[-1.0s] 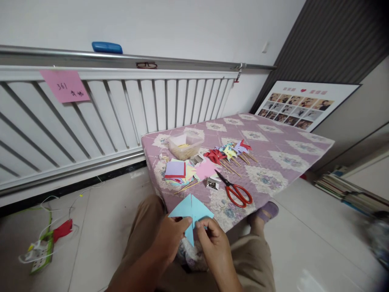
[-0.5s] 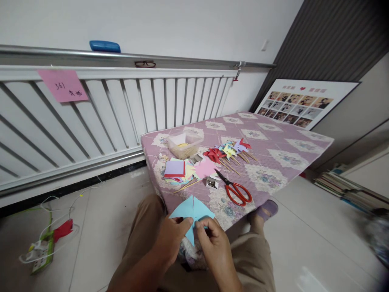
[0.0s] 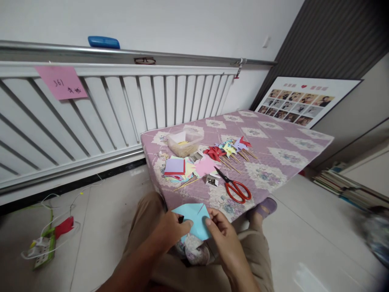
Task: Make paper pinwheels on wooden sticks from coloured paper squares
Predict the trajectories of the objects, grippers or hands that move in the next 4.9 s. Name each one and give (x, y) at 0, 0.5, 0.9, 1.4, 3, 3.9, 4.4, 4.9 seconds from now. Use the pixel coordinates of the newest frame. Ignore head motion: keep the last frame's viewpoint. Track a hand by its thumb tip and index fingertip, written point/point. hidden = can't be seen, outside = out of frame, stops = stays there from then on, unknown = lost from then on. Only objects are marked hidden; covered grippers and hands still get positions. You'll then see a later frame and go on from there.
light blue paper pinwheel: (196, 219) (195, 228) (200, 219) (205, 213) (190, 208) stops
right hand: (205, 217)/(204, 212) (192, 229)/(189, 226) (196, 221)/(196, 224) (203, 214)/(201, 213) (193, 228)/(191, 216) (193, 214)/(194, 225) (194, 214)/(196, 225) (202, 211)/(206, 209)

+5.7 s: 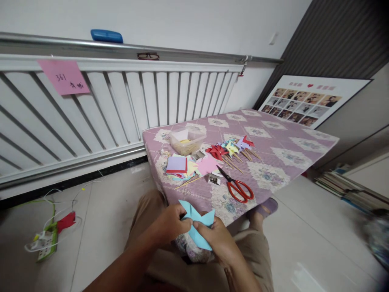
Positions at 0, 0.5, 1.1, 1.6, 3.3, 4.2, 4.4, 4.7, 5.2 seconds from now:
light blue paper pinwheel: (196, 222) (204, 210) (202, 209) (196, 208) (196, 211) (191, 214) (191, 212) (189, 210) (195, 197)
left hand: (189, 222)/(191, 226) (195, 212)/(194, 211) (203, 208)/(202, 211) (195, 201)/(194, 205) (195, 212)/(196, 219) (189, 215)/(189, 218) (189, 213)/(189, 215) (188, 211)/(188, 211) (192, 195)/(193, 197)
right hand: (191, 221)/(194, 224) (203, 208)/(201, 211) (201, 208)/(200, 204) (210, 211)/(208, 211) (200, 217)/(199, 227) (189, 215)/(187, 213) (188, 212)/(187, 214) (188, 209)/(186, 212) (206, 191)/(205, 195)

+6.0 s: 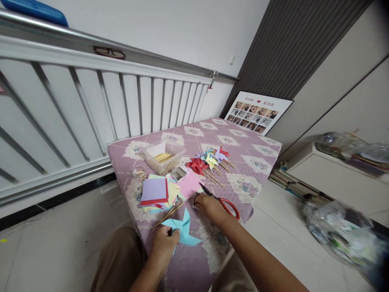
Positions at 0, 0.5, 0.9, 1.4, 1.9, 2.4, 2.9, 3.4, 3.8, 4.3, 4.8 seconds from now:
light blue paper pinwheel: (181, 231) (181, 230) (182, 230) (179, 229) (175, 228) (177, 227) (179, 231) (181, 239) stops
small metal thumbtack: hidden hidden hidden hidden hidden hidden (203, 234) (191, 250) (187, 245) (183, 244) (184, 244)
left hand: (179, 229)/(180, 230) (179, 228)/(180, 230) (180, 229)/(181, 230) (178, 228)/(179, 229) (177, 227)/(176, 221) (177, 226)/(176, 222) (179, 231)/(179, 233) (181, 241)/(180, 246) (182, 241)/(183, 243) stops
right hand: (198, 203)/(196, 208) (196, 204)/(194, 209) (196, 205)/(194, 209) (202, 210)/(199, 213) (204, 223)/(200, 227) (198, 225)/(195, 227) (206, 231)/(205, 237) (195, 248)/(195, 255) (191, 249)/(187, 253) (187, 248)/(184, 253) (188, 247)/(186, 252)

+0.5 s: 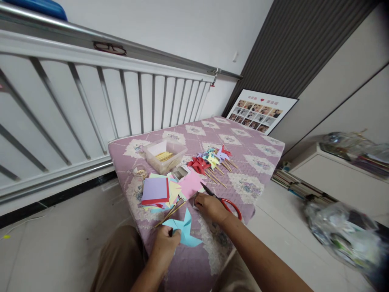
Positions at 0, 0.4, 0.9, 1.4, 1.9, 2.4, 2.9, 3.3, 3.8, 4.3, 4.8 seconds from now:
light blue paper pinwheel: (182, 230) (183, 230) (181, 229) (176, 229) (178, 228) (180, 232) (183, 241) stops
small metal thumbtack: hidden hidden hidden hidden hidden (205, 236) (193, 252) (189, 247) stops
left hand: (180, 229)/(181, 230) (181, 230)/(182, 231) (179, 228)/(180, 229) (178, 228)/(177, 221) (178, 227)/(177, 223) (180, 232)/(180, 234) (182, 242)/(181, 247) (184, 242)/(184, 245) stops
right hand: (198, 205)/(195, 209) (198, 205)/(195, 209) (204, 210)/(200, 213) (205, 224)/(202, 228) (199, 226)/(196, 228) (208, 233)/(207, 238) (197, 251)/(197, 258) (193, 251)/(189, 255) (189, 250)/(186, 255) (189, 249)/(188, 253) (192, 250)/(190, 255)

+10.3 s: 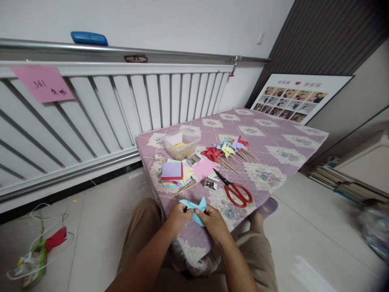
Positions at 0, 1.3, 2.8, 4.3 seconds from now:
light blue paper pinwheel: (195, 208) (195, 209) (195, 210) (181, 201)
small metal thumbtack: hidden (194, 210) (195, 210) (181, 200)
left hand: (193, 210)/(195, 212) (193, 211)/(196, 212) (195, 210)/(197, 209) (180, 199)/(180, 196)
right hand: (195, 210)/(196, 212) (195, 210)/(196, 213) (194, 212)/(194, 212) (195, 189)/(191, 189)

